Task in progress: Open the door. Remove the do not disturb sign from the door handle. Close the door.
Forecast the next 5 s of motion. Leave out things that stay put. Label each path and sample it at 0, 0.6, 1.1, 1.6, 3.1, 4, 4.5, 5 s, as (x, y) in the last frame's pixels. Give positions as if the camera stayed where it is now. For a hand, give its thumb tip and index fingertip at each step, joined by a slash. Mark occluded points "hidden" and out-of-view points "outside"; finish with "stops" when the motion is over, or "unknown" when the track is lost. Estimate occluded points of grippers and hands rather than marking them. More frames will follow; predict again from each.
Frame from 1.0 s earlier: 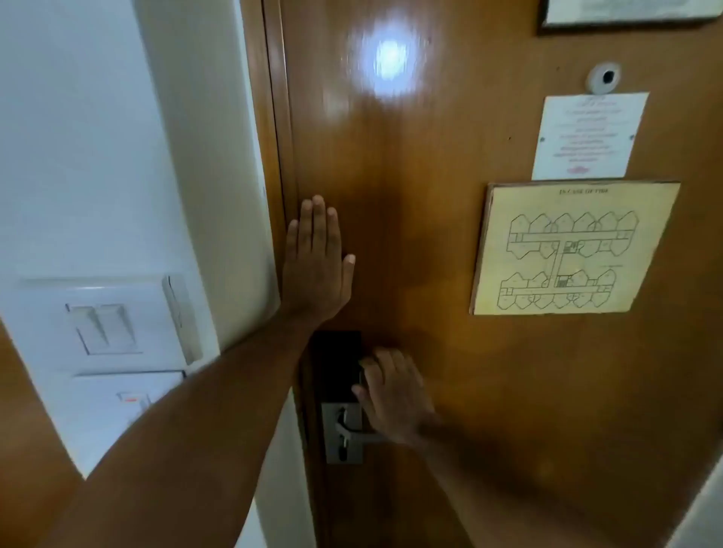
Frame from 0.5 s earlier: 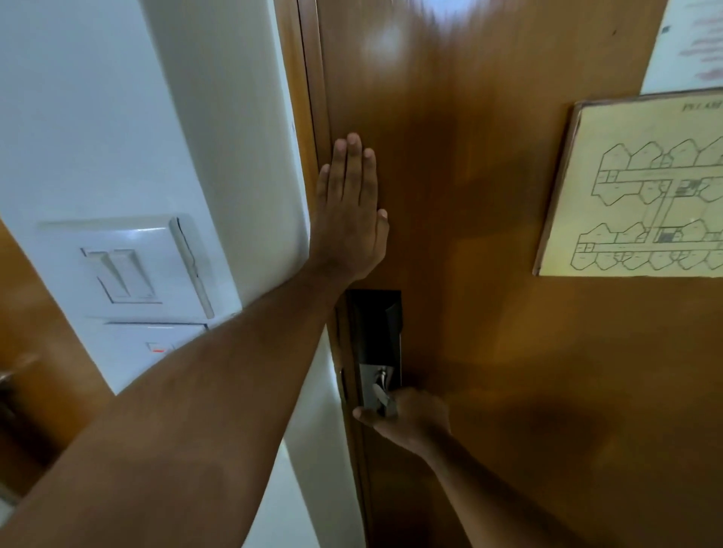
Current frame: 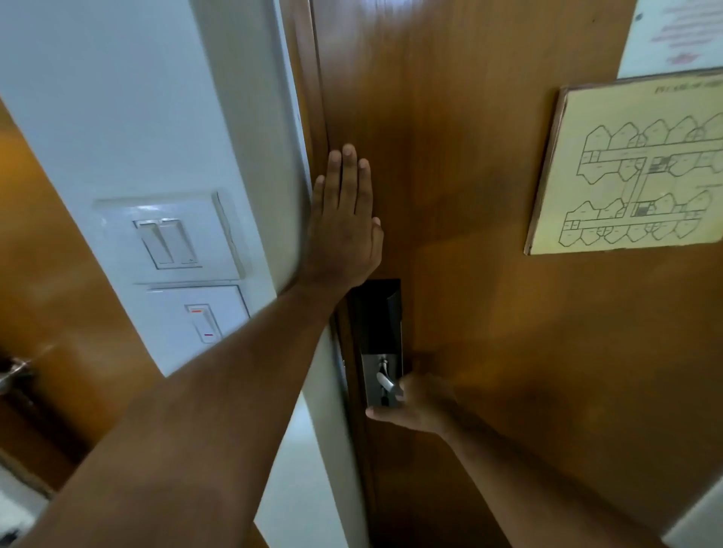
wooden door with lever handle: (520, 271) (576, 334) (700, 413) outside outside outside (583, 319) (536, 290)
white do not disturb sign: hidden (352, 470) (352, 470) (352, 470) outside (395, 389) (326, 342) (305, 347)
left hand: (374, 215)/(358, 161) (348, 361)/(327, 288) outside outside outside (287, 402)/(302, 392) (209, 356)/(231, 358) (223, 348)/(225, 341)
right hand: (366, 412)/(403, 405) (425, 515)/(464, 515) outside unknown

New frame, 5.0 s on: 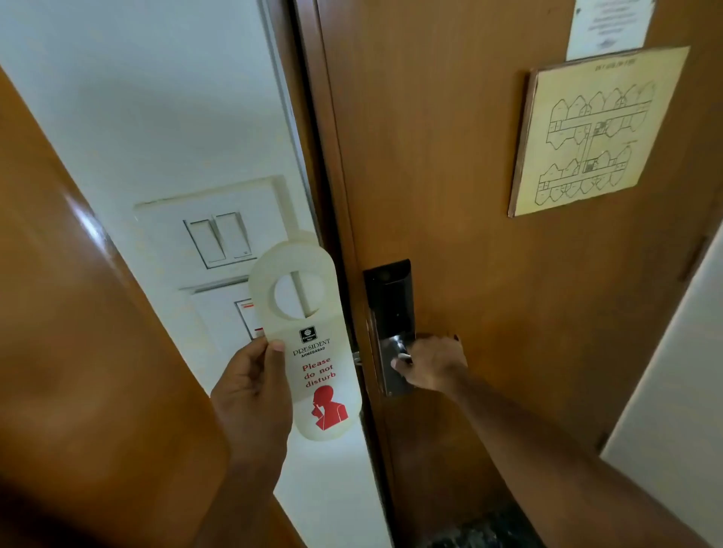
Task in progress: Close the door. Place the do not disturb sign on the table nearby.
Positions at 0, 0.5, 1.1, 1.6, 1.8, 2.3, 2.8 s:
wooden door with lever handle: (503, 249) (488, 253) (485, 246) (511, 244) stops
white do not disturb sign: (308, 341) (302, 346) (305, 345) (360, 327) (467, 342) outside outside
left hand: (272, 342)/(277, 332) (271, 344)/(281, 334) (272, 341)/(280, 332) (337, 342)/(342, 337) (444, 348)/(444, 341) outside outside
right hand: (392, 357)/(423, 369) (391, 345)/(405, 349) (394, 332)/(406, 341) (419, 417)/(445, 337) (481, 445)/(543, 354) outside outside

